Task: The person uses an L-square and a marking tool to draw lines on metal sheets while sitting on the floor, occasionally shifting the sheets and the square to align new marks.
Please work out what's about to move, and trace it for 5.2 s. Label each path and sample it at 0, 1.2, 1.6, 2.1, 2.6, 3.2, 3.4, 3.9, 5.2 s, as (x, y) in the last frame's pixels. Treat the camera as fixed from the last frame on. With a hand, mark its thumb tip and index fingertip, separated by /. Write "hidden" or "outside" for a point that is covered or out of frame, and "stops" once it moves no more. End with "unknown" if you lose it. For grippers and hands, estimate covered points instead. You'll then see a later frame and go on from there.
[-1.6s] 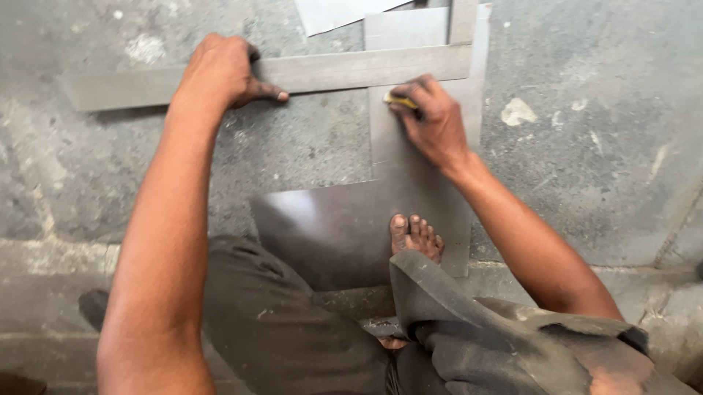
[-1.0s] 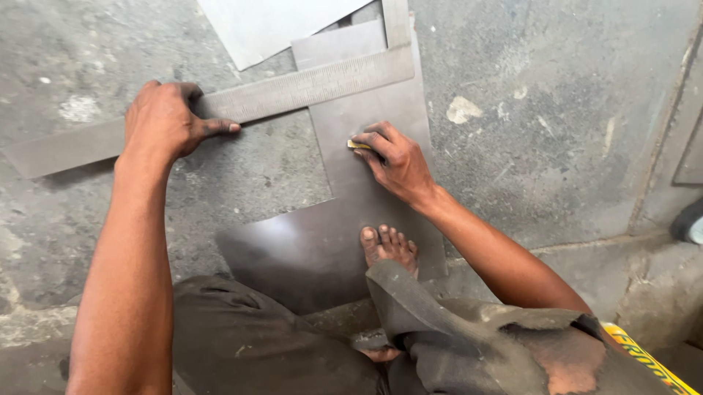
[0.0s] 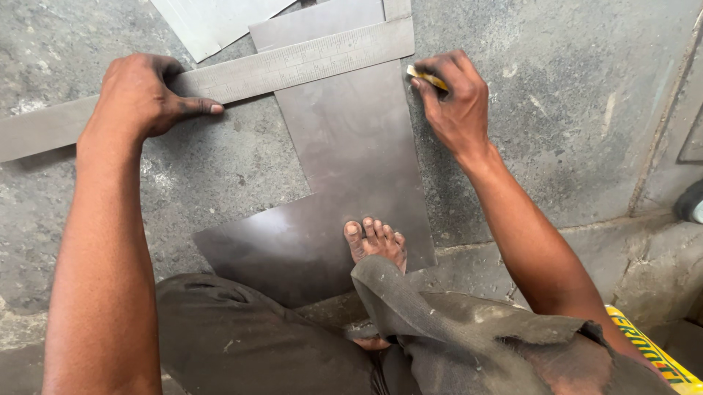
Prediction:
small yellow marking tool: (426, 78) (402, 70) (413, 111) (404, 72) (391, 70) (416, 91) (417, 77) (411, 66) (403, 73)
right hand: (414, 78)/(418, 70) (407, 67)/(406, 67) (403, 122)/(407, 114) (393, 76)/(395, 69) (398, 80)/(396, 80) (405, 94)/(407, 85) (405, 82)/(408, 73) (411, 68)/(411, 69) (393, 77)/(394, 72)

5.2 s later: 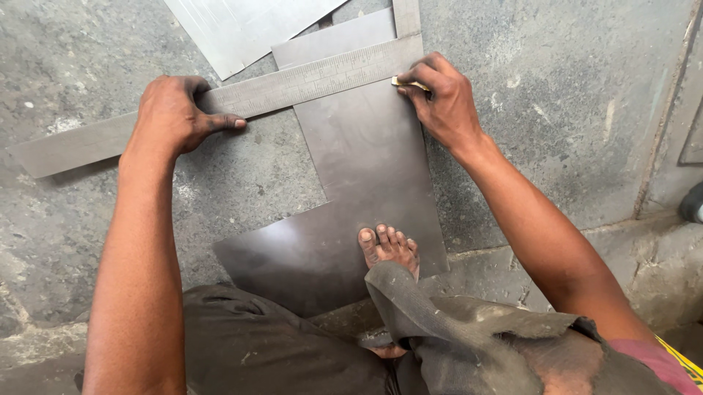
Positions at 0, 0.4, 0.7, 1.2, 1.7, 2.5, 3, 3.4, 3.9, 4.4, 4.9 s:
steel L-square: (270, 92) (277, 94) (269, 92) (267, 98) (243, 113) (258, 108) (252, 111) (250, 115) (249, 109) (249, 103) (271, 162)
small yellow marking tool: (410, 83) (412, 154) (414, 87) (409, 141) (377, 149) (335, 119) (319, 113) (341, 177) (319, 109) (332, 133) (344, 153)
L-shaped grey metal sheet: (366, 190) (366, 190) (366, 190) (366, 190) (366, 190) (366, 190) (366, 190) (366, 190) (366, 190) (362, 182) (340, 181)
left hand: (245, 128)/(209, 103) (245, 130)/(210, 101) (244, 130)/(207, 105) (237, 138)/(201, 107) (213, 155)/(174, 122) (222, 151)/(183, 124) (223, 150)/(184, 119) (220, 149)/(183, 116) (222, 149)/(182, 118) (220, 150)/(185, 142) (252, 232)/(217, 228)
right hand: (401, 87)/(402, 83) (403, 154)/(403, 147) (404, 91)/(404, 82) (404, 143)/(401, 140) (375, 156)/(372, 141) (329, 125)/(327, 114) (321, 115)/(323, 111) (343, 175)/(338, 170) (324, 117)/(325, 115) (363, 208)/(353, 180) (352, 163)/(347, 150)

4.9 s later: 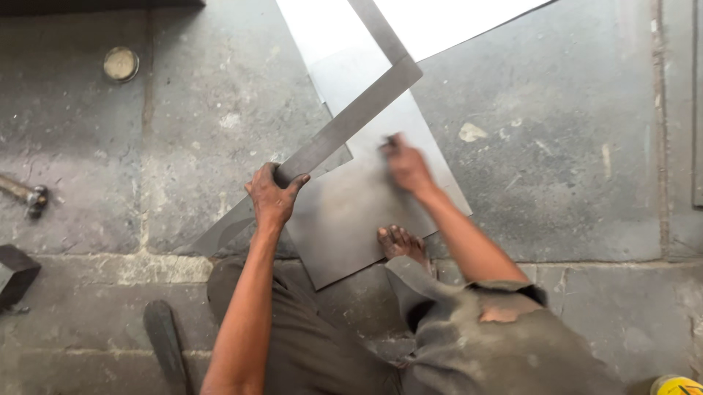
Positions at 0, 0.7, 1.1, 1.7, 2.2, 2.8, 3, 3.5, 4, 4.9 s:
small yellow marking tool: (390, 143) (458, 176) (478, 160) (476, 162) (465, 162) (461, 165) (460, 163) (440, 148) (446, 195) (437, 200)
L-shaped grey metal sheet: (384, 154) (377, 95) stops
left hand: (307, 181)/(281, 174) (305, 163)/(271, 136) (320, 164)/(290, 147) (312, 155)/(290, 132) (313, 157)/(293, 138) (314, 155)/(293, 136) stops
right hand: (395, 151)/(393, 142) (456, 179)/(459, 178) (471, 159)/(473, 159) (467, 165)/(471, 156) (457, 162)/(459, 154) (452, 167)/(455, 157) (450, 164)/(453, 157) (433, 150)/(436, 146) (444, 195)/(447, 189) (437, 204)/(437, 199)

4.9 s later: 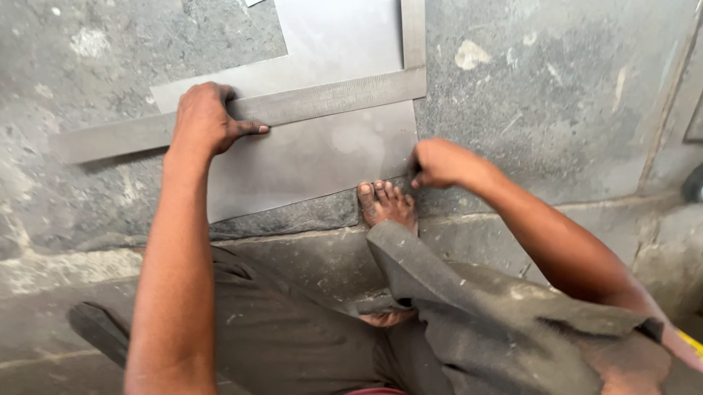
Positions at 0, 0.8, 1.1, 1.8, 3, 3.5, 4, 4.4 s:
steel L-square: (291, 105) (286, 106) (285, 105) (286, 106) (294, 107) (259, 116) (255, 126) (261, 126)
small yellow marking tool: (415, 168) (411, 109) (411, 107) (405, 108) (406, 108) (402, 147) (394, 153) (362, 145)
left hand: (265, 135)/(233, 110) (265, 134)/(232, 107) (265, 133)/(231, 107) (265, 134)/(232, 107) (267, 136)/(234, 113) (232, 149)/(204, 117) (228, 157)/(200, 123) (229, 155)/(197, 128)
right hand: (416, 173)/(416, 166) (404, 113)/(406, 104) (401, 112)/(403, 102) (402, 109)/(404, 106) (406, 123)/(408, 123) (396, 152)/(394, 141) (392, 158)/(391, 144) (359, 149)/(357, 136)

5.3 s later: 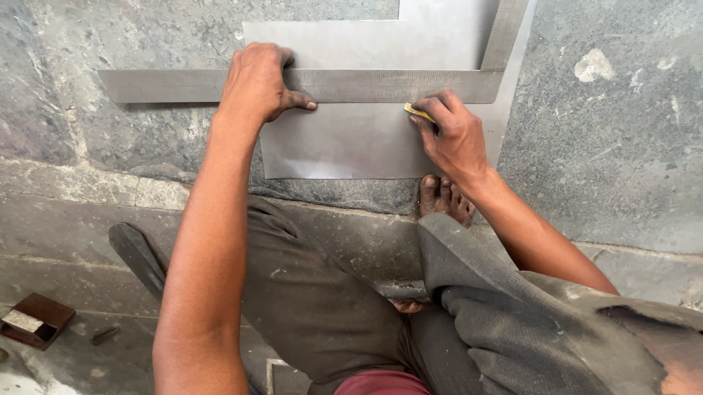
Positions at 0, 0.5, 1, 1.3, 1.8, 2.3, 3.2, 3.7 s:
steel L-square: (349, 86) (350, 85) (352, 80) (350, 82) (354, 76) outside outside outside
small yellow marking tool: (420, 113) (418, 110) (424, 166) (414, 108) (408, 173) (532, 127) hidden hidden
left hand: (313, 109)/(288, 71) (314, 107)/(287, 69) (312, 102)/(286, 64) (313, 107)/(287, 70) (313, 99)/(288, 60) (469, 1)/outside outside outside
right hand: (413, 118)/(416, 107) (420, 110)/(423, 110) (414, 168)/(417, 160) (408, 113)/(410, 102) (410, 176)/(413, 168) (512, 127)/(528, 112) (447, 172)/(486, 134) (446, 174)/(488, 141)

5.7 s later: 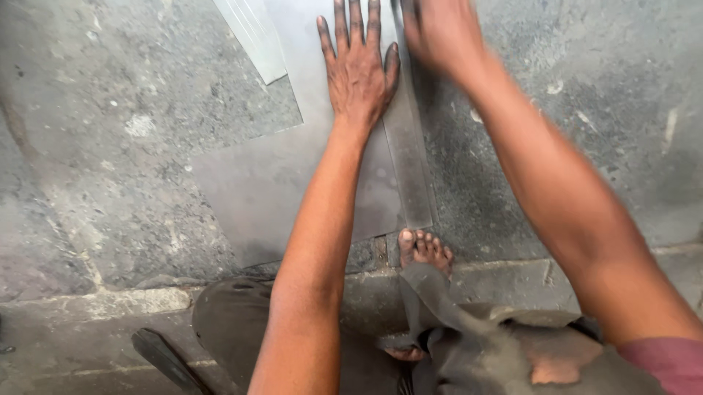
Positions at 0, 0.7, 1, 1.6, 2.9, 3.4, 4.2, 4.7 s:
steel L-square: (391, 77) (391, 73) (389, 77) (389, 74) (386, 77) (383, 75) (388, 66) (320, 104)
small yellow marking tool: (409, 9) (427, 190) (425, 192) (425, 195) (460, 98) hidden hidden (420, 195)
left hand: (393, 47)/outside (400, 46)/(361, 2) (398, 51)/(362, 4) (398, 57)/(365, 1) (396, 55)/(361, 1) (392, 56)/outside (394, 46)/outside (331, 87)/(288, 47)
right hand: (420, 52)/(411, 39) (402, 214)/(433, 182) (400, 217)/(427, 185) (399, 218)/(426, 188) (455, 99)/(443, 92) outside (446, 226)/(427, 206) (433, 209)/(417, 181)

